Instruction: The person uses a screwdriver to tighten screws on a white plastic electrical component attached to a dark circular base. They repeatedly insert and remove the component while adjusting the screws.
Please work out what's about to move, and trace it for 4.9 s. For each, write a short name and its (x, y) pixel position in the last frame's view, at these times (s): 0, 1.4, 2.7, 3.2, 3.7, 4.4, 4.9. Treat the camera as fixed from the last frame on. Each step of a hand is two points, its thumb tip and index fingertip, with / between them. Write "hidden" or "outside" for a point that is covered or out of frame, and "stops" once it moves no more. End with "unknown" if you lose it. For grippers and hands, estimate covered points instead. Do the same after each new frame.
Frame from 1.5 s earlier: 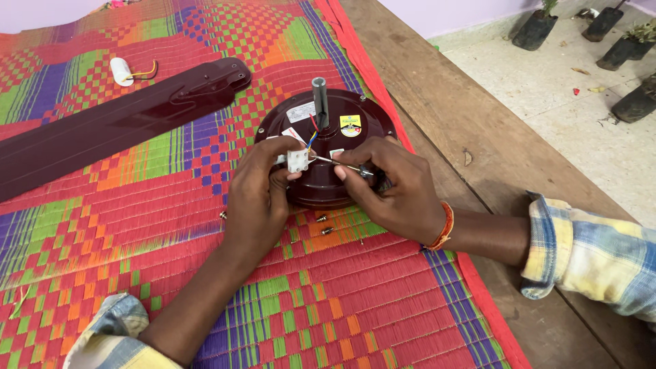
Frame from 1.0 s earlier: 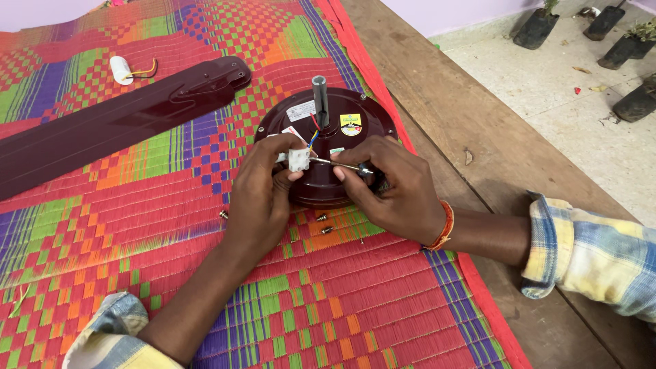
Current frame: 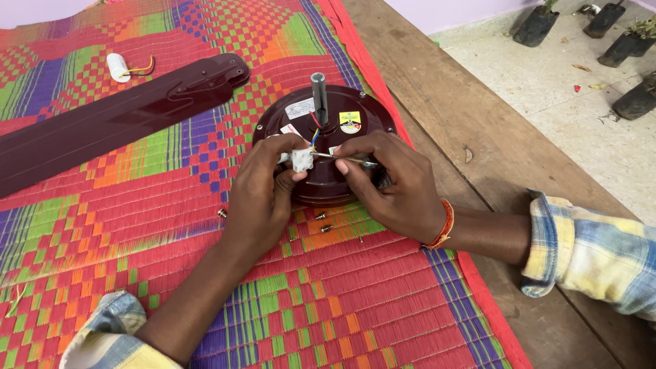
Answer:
small screwdriver: (356, 162) (335, 154) (304, 119) (303, 133) (305, 132) (310, 130) hidden
left hand: (299, 165)/(300, 144) (304, 170)/(304, 150) (297, 151)/(315, 153) (287, 142)/(315, 135) (296, 144)/(317, 144) (290, 144)/(320, 141) (285, 145)/(309, 151)
right hand: (342, 164)/(344, 153) (368, 163)/(345, 153) (295, 150)/(294, 123) (327, 112)/(293, 117) (301, 133)/(273, 116) (326, 132)/(295, 131) (360, 148)/(304, 166)

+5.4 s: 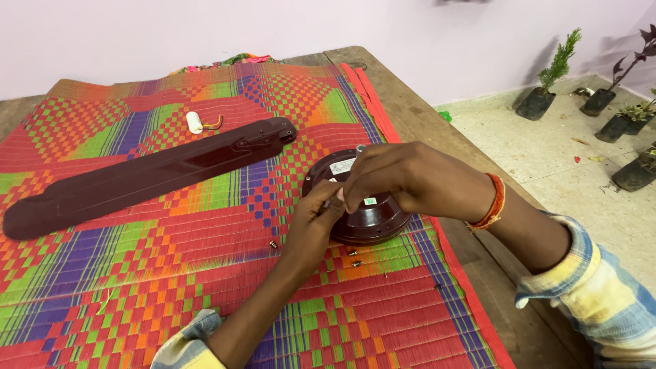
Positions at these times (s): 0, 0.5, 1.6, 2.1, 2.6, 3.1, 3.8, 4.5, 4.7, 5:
left hand: (345, 191)/(359, 192) (337, 186)/(352, 195) (338, 187)/(354, 197) (336, 184)/(350, 203) (338, 189)/(353, 185) (337, 186)/(351, 195) (340, 189)/(354, 197) (341, 190)/(358, 195) (337, 187)/(351, 199) (337, 187)/(358, 192)
right hand: (398, 193)/(354, 205) (354, 210)/(337, 189) (356, 202)/(343, 196) (382, 190)/(344, 191) (392, 195)/(344, 201) (346, 195)/(349, 183) (376, 192)/(344, 192) (369, 185)/(351, 181) (353, 194)/(344, 183) (359, 180)/(349, 176)

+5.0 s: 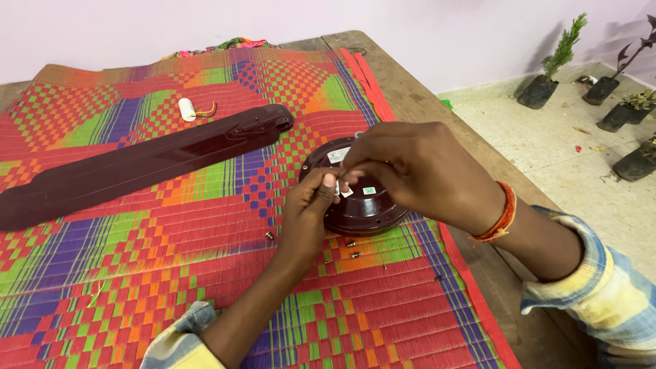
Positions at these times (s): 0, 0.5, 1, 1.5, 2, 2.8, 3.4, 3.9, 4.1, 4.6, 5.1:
left hand: (334, 175)/(356, 180) (332, 173)/(347, 184) (332, 173)/(347, 176) (329, 173)/(348, 175) (332, 173)/(349, 178) (331, 174)/(347, 181) (330, 173)/(345, 183) (329, 173)/(343, 182) stops
right hand: (357, 167)/(347, 163) (351, 186)/(347, 171) (343, 183)/(335, 165) (347, 188)/(333, 178) (347, 173)/(335, 162) (351, 167)/(334, 152) (338, 172)/(335, 156) (352, 174)/(326, 164) (343, 171)/(341, 159) (340, 178)/(329, 154) (339, 170)/(341, 153)

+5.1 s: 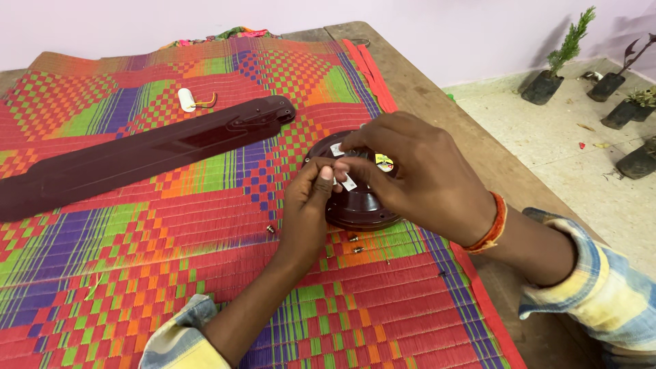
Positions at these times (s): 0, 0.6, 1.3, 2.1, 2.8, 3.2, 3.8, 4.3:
white plastic terminal block: (334, 179) (333, 177) (334, 179) (333, 178) (332, 178) (332, 176) (329, 170) (322, 156)
small screwdriver: (346, 156) (344, 157) (347, 159) (345, 158) hidden hidden (358, 141) (359, 152)
left hand: (329, 168)/(347, 173) (326, 166)/(341, 178) (329, 166)/(345, 177) (328, 166)/(343, 177) (326, 166)/(341, 172) (324, 166)/(342, 171) (333, 168)/(336, 140) (320, 185)/(346, 153)
right hand: (347, 165)/(349, 147) (347, 185)/(339, 149) (349, 169)/(339, 154) (351, 173)/(339, 136) (334, 176)/(325, 159) (344, 176)/(335, 157) (357, 130)/(359, 115) (352, 138)/(357, 129)

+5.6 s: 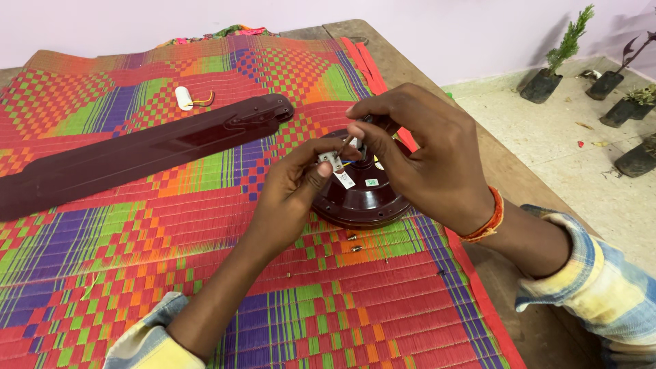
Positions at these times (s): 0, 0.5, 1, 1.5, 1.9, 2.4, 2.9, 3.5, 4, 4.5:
white plastic terminal block: (330, 161) (331, 161) (326, 161) (319, 164) (308, 175) (307, 173) stops
small screwdriver: (359, 129) (357, 131) (337, 147) (336, 159) (336, 165) (335, 166) (350, 163) (338, 168) (332, 170) (348, 163)
left hand: (331, 162)/(350, 147) (332, 162)/(353, 143) (325, 160)/(342, 141) (336, 170)/(338, 150) (329, 183)/(329, 159) (332, 181)/(321, 159) (322, 170)/(322, 164) (334, 178)/(323, 161) (324, 171)/(324, 166) (332, 174)/(324, 155)
right hand: (355, 126)/(358, 110) (357, 123)/(356, 110) (361, 146)/(350, 138) (360, 154)/(338, 147) (361, 171)/(345, 163) (368, 181)/(344, 168) (344, 180)/(349, 156) (365, 179)/(345, 172) (363, 179)/(339, 169) (346, 170)/(343, 156)

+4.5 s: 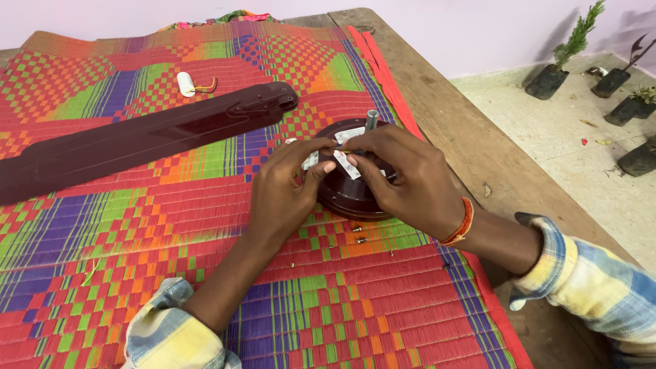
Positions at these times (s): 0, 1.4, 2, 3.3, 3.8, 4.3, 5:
white plastic terminal block: (310, 160) (315, 166) hidden (266, 196) (283, 206) (296, 211) (295, 219)
small screwdriver: (355, 152) (345, 154) (337, 163) (340, 233) (339, 235) (337, 233) (334, 227)
left hand: (337, 163)/(329, 144) (341, 170)/(331, 154) (332, 164)/(335, 157) (266, 219)/(281, 204) (262, 214)/(284, 193) (282, 215)/(291, 196) (281, 219)/(294, 207)
right hand: (353, 159)/(350, 144) (353, 161)/(353, 146) (351, 181)/(342, 167) (354, 246)/(352, 234) (351, 248)/(348, 237) (350, 248)/(346, 235) (352, 243)/(343, 228)

